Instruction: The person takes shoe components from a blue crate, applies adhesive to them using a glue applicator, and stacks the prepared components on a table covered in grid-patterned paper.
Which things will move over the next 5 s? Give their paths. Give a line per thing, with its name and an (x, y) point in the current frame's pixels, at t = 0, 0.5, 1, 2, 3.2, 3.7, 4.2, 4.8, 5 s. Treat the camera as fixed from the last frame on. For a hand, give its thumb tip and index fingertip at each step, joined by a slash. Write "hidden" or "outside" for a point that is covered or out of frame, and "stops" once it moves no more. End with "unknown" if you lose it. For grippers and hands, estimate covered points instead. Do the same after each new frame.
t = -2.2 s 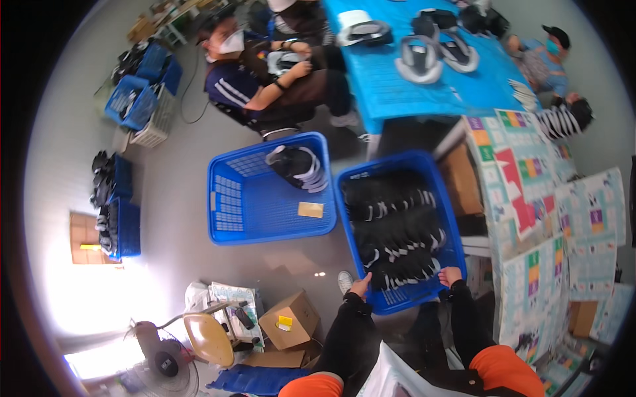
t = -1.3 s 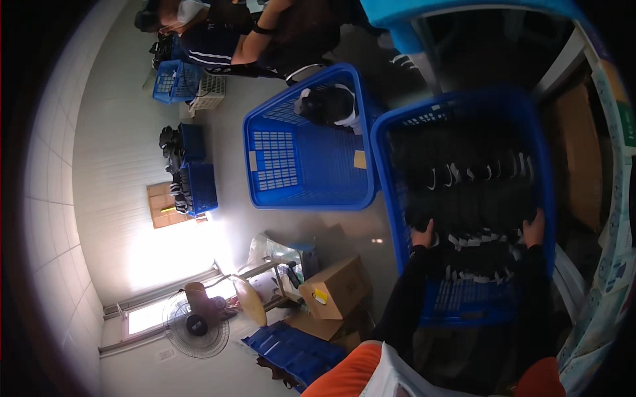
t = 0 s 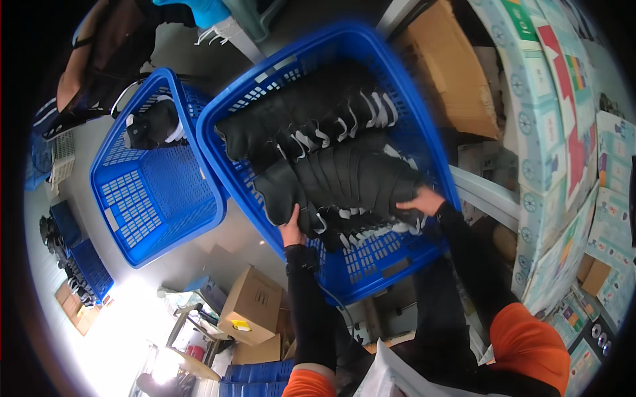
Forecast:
stack of black shoe uppers: (343, 184) (514, 171) (589, 171) (590, 160) (599, 160) (596, 151) stops
black shoe upper with gray lining: hidden hidden hidden (597, 215) outside (586, 362) (542, 378) (537, 368) (551, 365)
right hand: (396, 206)/(400, 186) (471, 307)/(475, 274) (562, 241)/(555, 200) (592, 247)/(603, 228) (609, 224)/(629, 198) unknown

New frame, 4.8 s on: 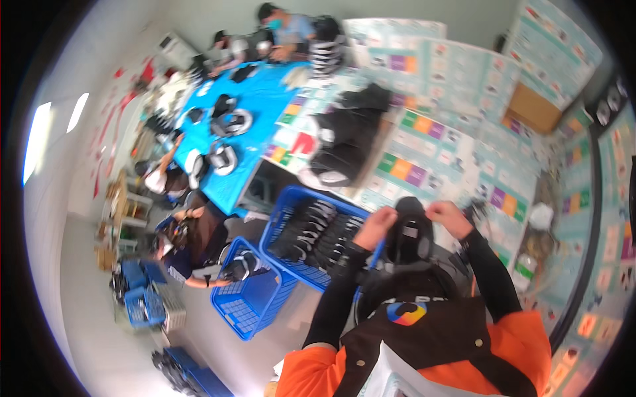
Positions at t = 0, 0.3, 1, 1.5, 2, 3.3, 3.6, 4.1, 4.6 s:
black shoe upper with gray lining: (409, 234) (414, 221) (440, 193) (450, 196) (451, 196) (454, 192) (454, 191) (444, 191) (243, 68)
glue spray gun with hose: (474, 213) (474, 213) (467, 209) (469, 210) (466, 214) (465, 212) (464, 211) (466, 206) (493, 215)
left hand: (394, 214)/(395, 216) (402, 203)/(407, 205) (433, 179)/(426, 176) (446, 185)/(441, 183) (449, 184)/(445, 181) (457, 176)/(450, 173) (459, 175)/(452, 172) (437, 184)/(435, 180) (233, 141)/(222, 139)
right hand: (426, 215)/(427, 217) (425, 219)/(424, 197) (463, 222)/(473, 211) (469, 221)/(473, 217) (465, 224)/(464, 226) (465, 220)/(462, 219) (467, 221)/(464, 219) (468, 216)/(468, 211) (487, 226)/(494, 219)

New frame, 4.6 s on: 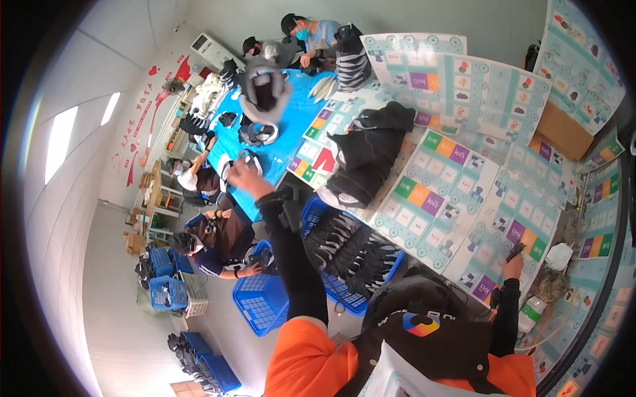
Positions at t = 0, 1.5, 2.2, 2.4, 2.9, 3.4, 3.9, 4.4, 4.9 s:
black shoe upper with gray lining: hidden (439, 203) (427, 257) (432, 255) (442, 243) (448, 220) (470, 227) stops
glue spray gun with hose: (516, 252) (509, 262) (509, 262) (509, 262) (509, 262) (509, 262) (517, 258) (484, 247) (486, 245)
left hand: (256, 162)/(246, 159) (432, 196)/(431, 200) (433, 224)/(431, 221) (432, 219)/(430, 220) (439, 212)/(443, 210) (431, 211)/(429, 205) (468, 222)/(465, 214) (482, 222)/(470, 217) (470, 225)/(464, 216)
right hand: (507, 263)/(516, 256) (449, 217)/(450, 192) (457, 237)/(458, 239) (462, 234)/(460, 237) (461, 232)/(463, 208) (477, 239)/(488, 228) (508, 267)/(514, 262) (480, 257)/(478, 257) (481, 252)/(479, 251)

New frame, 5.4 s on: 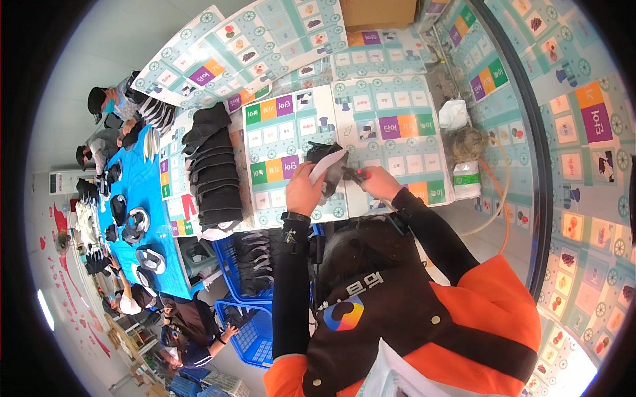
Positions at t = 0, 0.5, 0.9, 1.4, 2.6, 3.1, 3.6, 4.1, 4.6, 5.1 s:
black shoe upper with gray lining: (329, 167) (333, 163) (336, 161) (316, 170) hidden hidden hidden hidden hidden hidden
black shoe upper with gray lining: hidden hidden hidden hidden (227, 241) (287, 218) (302, 213) (305, 220) (321, 187) (320, 170)
glue spray gun with hose: (356, 176) (357, 174) (362, 170) (356, 177) (407, 162) (407, 162) (407, 162) (407, 162) (407, 162) (402, 151)
left hand: (323, 173)/(315, 166) (328, 158)/(316, 157) (335, 150)/(321, 151) (311, 175)/(302, 181) (215, 236)/(209, 229) (269, 218)/(261, 213) (274, 211)/(273, 212) (276, 201)/(282, 204) (280, 216)/(258, 190) (297, 179)/(291, 162)
right hand: (362, 182)/(361, 183) (362, 178)/(363, 179) (367, 173)/(367, 173) (368, 183)/(363, 175) (369, 171)/(367, 164) (302, 203)/(298, 194) (313, 193)/(314, 190) (309, 204)/(297, 186) (356, 156)/(354, 148) (396, 163)/(402, 153)

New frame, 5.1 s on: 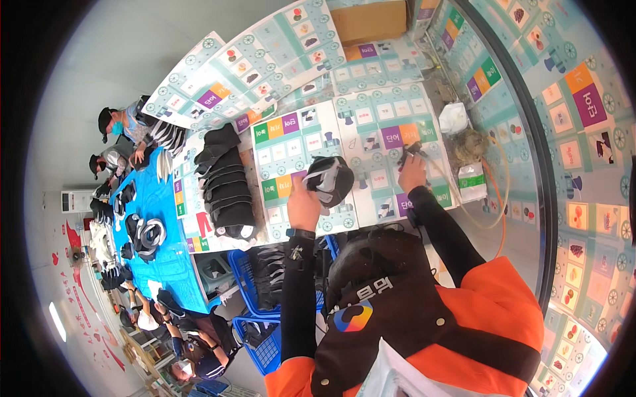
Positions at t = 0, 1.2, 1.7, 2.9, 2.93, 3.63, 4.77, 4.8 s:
black shoe upper with gray lining: (329, 181) (345, 174) (342, 177) (343, 175) (343, 176) (345, 174) hidden hidden
glue spray gun with hose: (409, 159) (367, 180) (365, 187) (368, 182) (367, 183) (369, 193) (403, 161) (403, 161)
left hand: (308, 190)/(301, 174) (336, 172)/(331, 164) (329, 181)/(325, 172) (332, 171)/(328, 163) (332, 170)/(328, 162) (335, 172)/(330, 163) (254, 238)/(240, 235) (251, 239)/(239, 237)
right hand: (403, 170)/(409, 160) (373, 188)/(374, 191) (369, 191)/(368, 189) (372, 188)/(372, 189) (372, 188)/(372, 189) (376, 198)/(375, 198) (391, 168)/(386, 162) (391, 169)/(387, 163)

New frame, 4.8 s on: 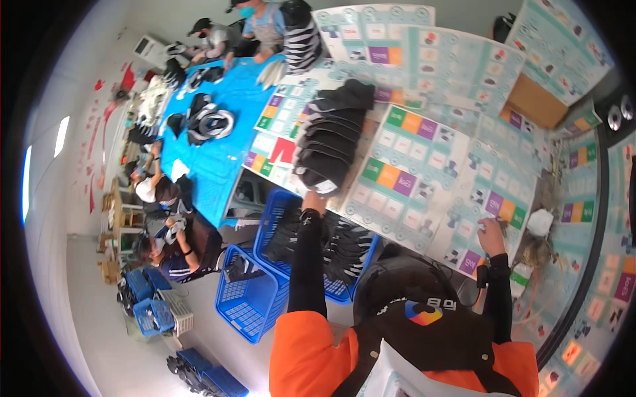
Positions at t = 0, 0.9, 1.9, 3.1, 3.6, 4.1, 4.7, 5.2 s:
black shoe upper with gray lining: (321, 176) (424, 218) (439, 235) (450, 212) stops
glue spray gun with hose: (499, 228) (499, 228) (499, 228) (505, 236) (466, 232) (464, 232) (461, 231) (459, 238)
left hand: (326, 196)/(315, 186) (407, 214)/(405, 206) (433, 202)/(437, 207) (446, 209)/(438, 206) (453, 204)/(442, 199) (450, 206)/(440, 202) stops
right hand: (483, 232)/(483, 225) (437, 218)/(439, 208) (461, 230)/(466, 208) (495, 243)/(503, 239) (463, 239)/(459, 236) (463, 236)/(460, 236) (458, 236)/(456, 235) (457, 243)/(454, 243)

